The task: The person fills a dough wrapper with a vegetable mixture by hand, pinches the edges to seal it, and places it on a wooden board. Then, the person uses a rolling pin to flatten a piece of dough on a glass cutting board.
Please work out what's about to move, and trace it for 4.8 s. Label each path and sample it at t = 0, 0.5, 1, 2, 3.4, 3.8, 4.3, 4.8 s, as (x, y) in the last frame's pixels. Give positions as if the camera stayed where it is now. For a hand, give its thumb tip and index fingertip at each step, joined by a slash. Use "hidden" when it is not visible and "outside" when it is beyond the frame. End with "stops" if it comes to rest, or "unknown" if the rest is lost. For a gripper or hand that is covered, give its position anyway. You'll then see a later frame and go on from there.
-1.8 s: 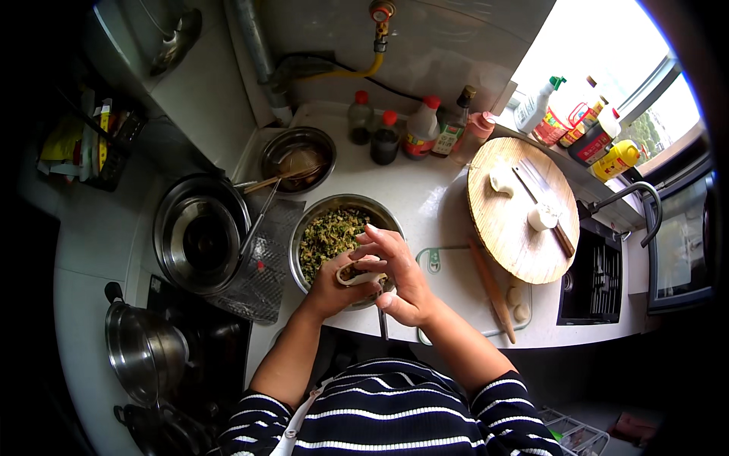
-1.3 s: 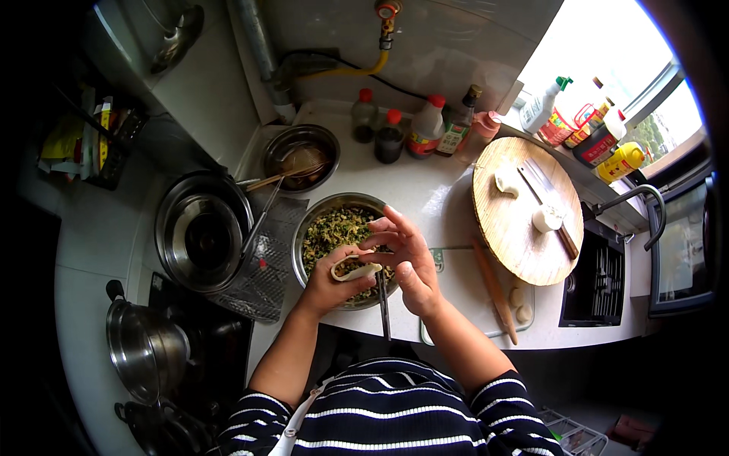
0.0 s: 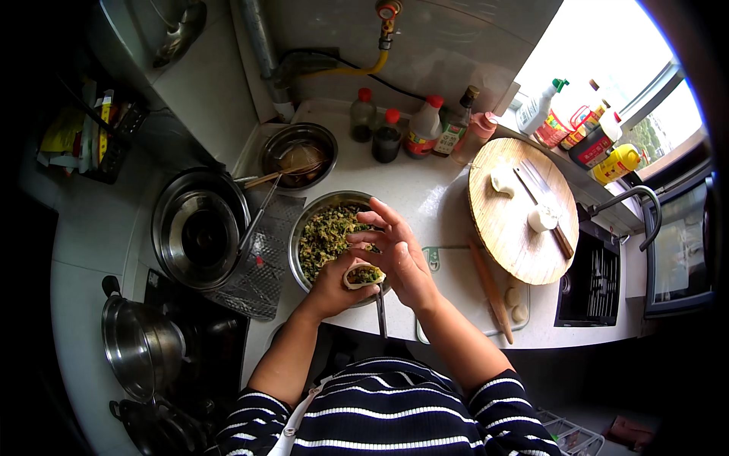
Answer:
filled dumpling wrapper: (363, 276) (352, 271) (351, 271) (346, 272) (333, 273) (342, 279) (346, 280) (348, 281)
left hand: (375, 290)/(369, 239) (369, 286)/(354, 236) (369, 285)/(356, 243) (366, 285)/(358, 260) (358, 280)/(347, 260) (369, 287)/(360, 266) (374, 288)/(366, 270) (374, 289)/(366, 271)
right hand: (403, 244)/(375, 201) (395, 255)/(379, 211) (395, 268)/(378, 217) (372, 267)/(372, 245) (357, 274)/(358, 261) (365, 278)/(364, 269) (367, 284)/(363, 269) (365, 286)/(364, 271)

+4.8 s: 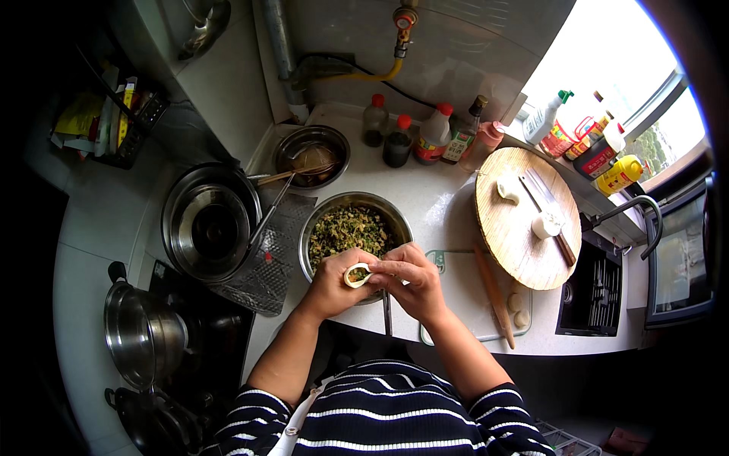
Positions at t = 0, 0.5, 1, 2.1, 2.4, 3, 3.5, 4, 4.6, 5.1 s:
filled dumpling wrapper: (358, 275) (360, 274) (366, 279) (363, 281) (362, 283) (368, 284) hidden hidden (375, 282) (367, 271)
left hand: (382, 284)/(375, 266) (386, 284)/(376, 263) (390, 290)/(382, 269) (388, 291)/(380, 278) (389, 293)/(377, 281) (391, 291)/(383, 278) (387, 290)/(377, 281) (387, 288)/(375, 280) (389, 293)/(381, 277) (370, 269)/(367, 252)
right hand: (374, 280)/(373, 265) (372, 289)/(374, 269) (374, 293)/(375, 263) (373, 284)/(373, 272) (371, 288)/(371, 275) (373, 285)/(372, 276) (370, 289)/(370, 277) (374, 284)/(373, 275) (378, 274)/(373, 260) (383, 257)/(378, 260)

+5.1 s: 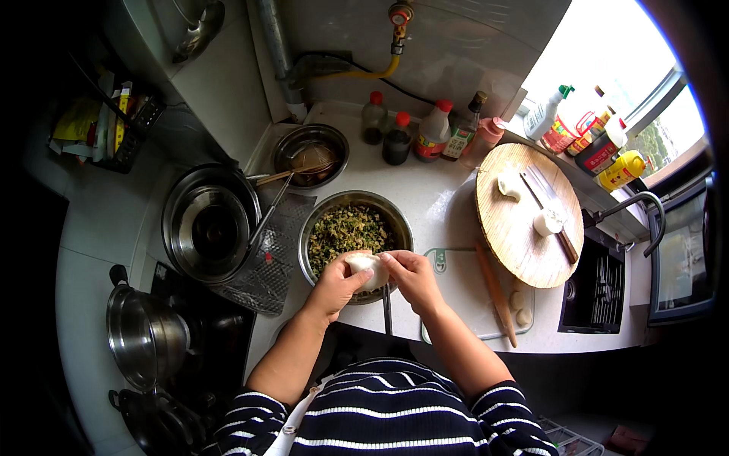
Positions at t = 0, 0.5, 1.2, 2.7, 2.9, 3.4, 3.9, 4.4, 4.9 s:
filled dumpling wrapper: (367, 270) (371, 280) (372, 273) (376, 269) (373, 265) (372, 264) (368, 258) (382, 258) (487, 227)
left hand: (370, 269)/(367, 251) (376, 283)/(370, 253) (356, 255)/(370, 254) (378, 265)/(377, 253) (376, 265)/(371, 251) (374, 264)/(368, 250) (373, 257)/(364, 245) (363, 244)/(373, 242) (480, 226)/(482, 217)
right hand: (383, 256)/(377, 260) (373, 262)/(371, 259) (386, 252)/(384, 263) (387, 253)/(387, 254) (387, 254)/(388, 256) (388, 257)/(388, 254) (394, 257)/(391, 256) (403, 262)/(402, 258) (499, 250)/(495, 245)

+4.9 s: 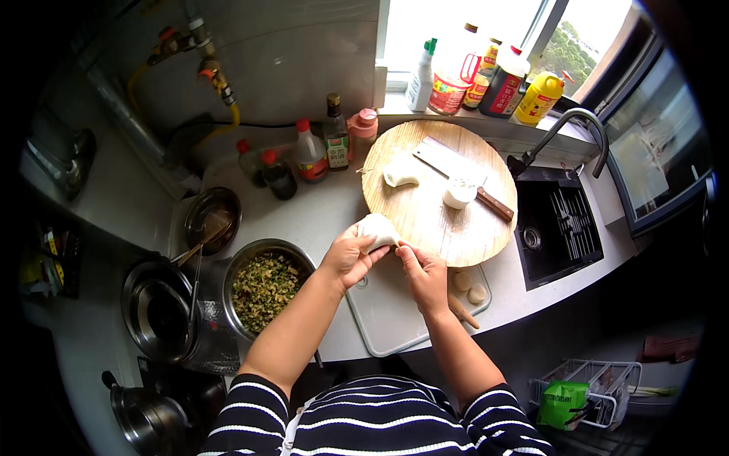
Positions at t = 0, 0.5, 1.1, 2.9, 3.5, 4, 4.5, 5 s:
filled dumpling wrapper: (377, 231) (416, 196) hidden (411, 198) stops
small round dough piece: (476, 294) (476, 294) (475, 294) (371, 326) (387, 319) (367, 326) (369, 325) (365, 319)
left hand: (374, 231)/(378, 219) (408, 202)/(398, 194) (405, 307)/(400, 302) (381, 327)/(369, 321) (395, 321)/(385, 314) (374, 326)/(365, 321) (375, 325)/(366, 320) (367, 318)/(361, 312)
right hand: (402, 249)/(399, 243) (469, 274)/(466, 271) (469, 302)/(475, 284) (404, 296)/(395, 291) (464, 175)/(461, 165) (385, 340)/(387, 307) (386, 343)/(380, 307) (388, 351)/(378, 314)

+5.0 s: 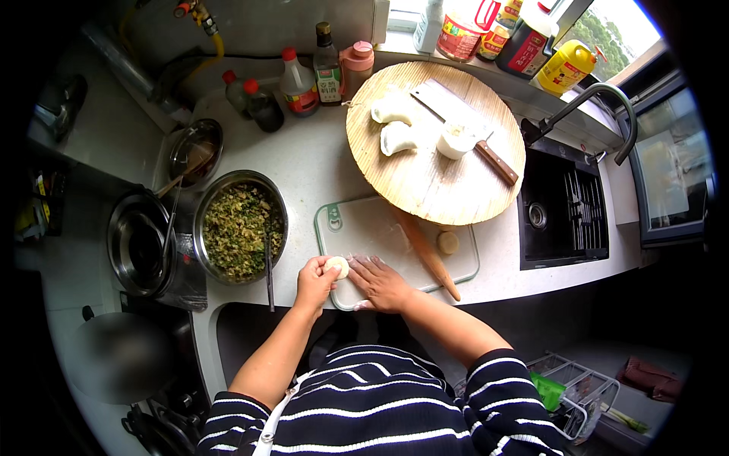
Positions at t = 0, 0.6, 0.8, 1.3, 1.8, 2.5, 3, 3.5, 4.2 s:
small round dough piece: (337, 267) (368, 260) (368, 260) (369, 259) (370, 258) (345, 264) (364, 263) (383, 262) hidden
wooden rolling pin: (425, 249) (415, 239) (413, 234) (416, 236) (415, 239) (388, 243) (402, 236) (398, 237) (403, 245)
left hand: (338, 266)/(334, 259) (365, 260)/(359, 249) (373, 272)/(371, 250) (376, 280)/(375, 249) (365, 255)/(363, 239) (346, 259)/(339, 253) (390, 292)/(388, 257) (384, 284)/(377, 249) (391, 282)/(387, 248)
right hand: (357, 306)/(352, 264) (403, 258)/(396, 251) (406, 256)/(399, 247) (420, 257)/(418, 242) (419, 261)/(430, 243) (405, 272)/(411, 254) (417, 270)/(425, 249) (415, 270)/(422, 248) (421, 276)/(428, 253)

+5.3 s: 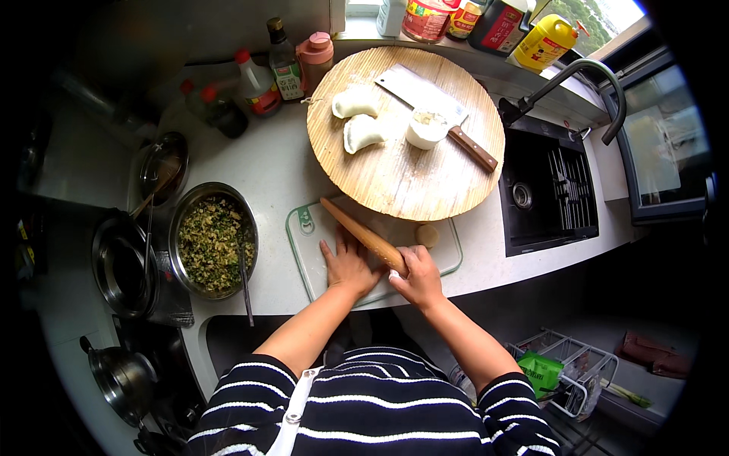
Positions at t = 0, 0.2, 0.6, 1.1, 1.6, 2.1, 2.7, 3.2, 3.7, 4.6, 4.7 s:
small round dough piece: hidden hidden (330, 268) (340, 269) (344, 268) (348, 268) (348, 268) (348, 268) (349, 270) (350, 261) (350, 261)
wooden rolling pin: (371, 241) (374, 237) (376, 236) (377, 236) (376, 239) (359, 271) (362, 249) (365, 254) (389, 252) (369, 259) (368, 256)
left hand: (386, 264)/(362, 229) (375, 256)/(351, 223) (310, 228)/(317, 221) (342, 266)/(337, 253) (365, 298)/(355, 260) (334, 263)/(315, 235) (337, 250)/(316, 221) (340, 252)/(320, 224) (348, 263)/(345, 241) (340, 244)/(320, 217) (341, 246)/(321, 219)
right hand: (394, 273)/(398, 249) (399, 269)/(403, 245) (399, 269)/(404, 248) (400, 270)/(404, 248) (398, 272)/(402, 249) (372, 284)/(377, 257) (362, 257)/(388, 217) (365, 260)/(387, 224) (406, 275)/(406, 252) (369, 262)/(390, 227) (369, 266)/(389, 229)

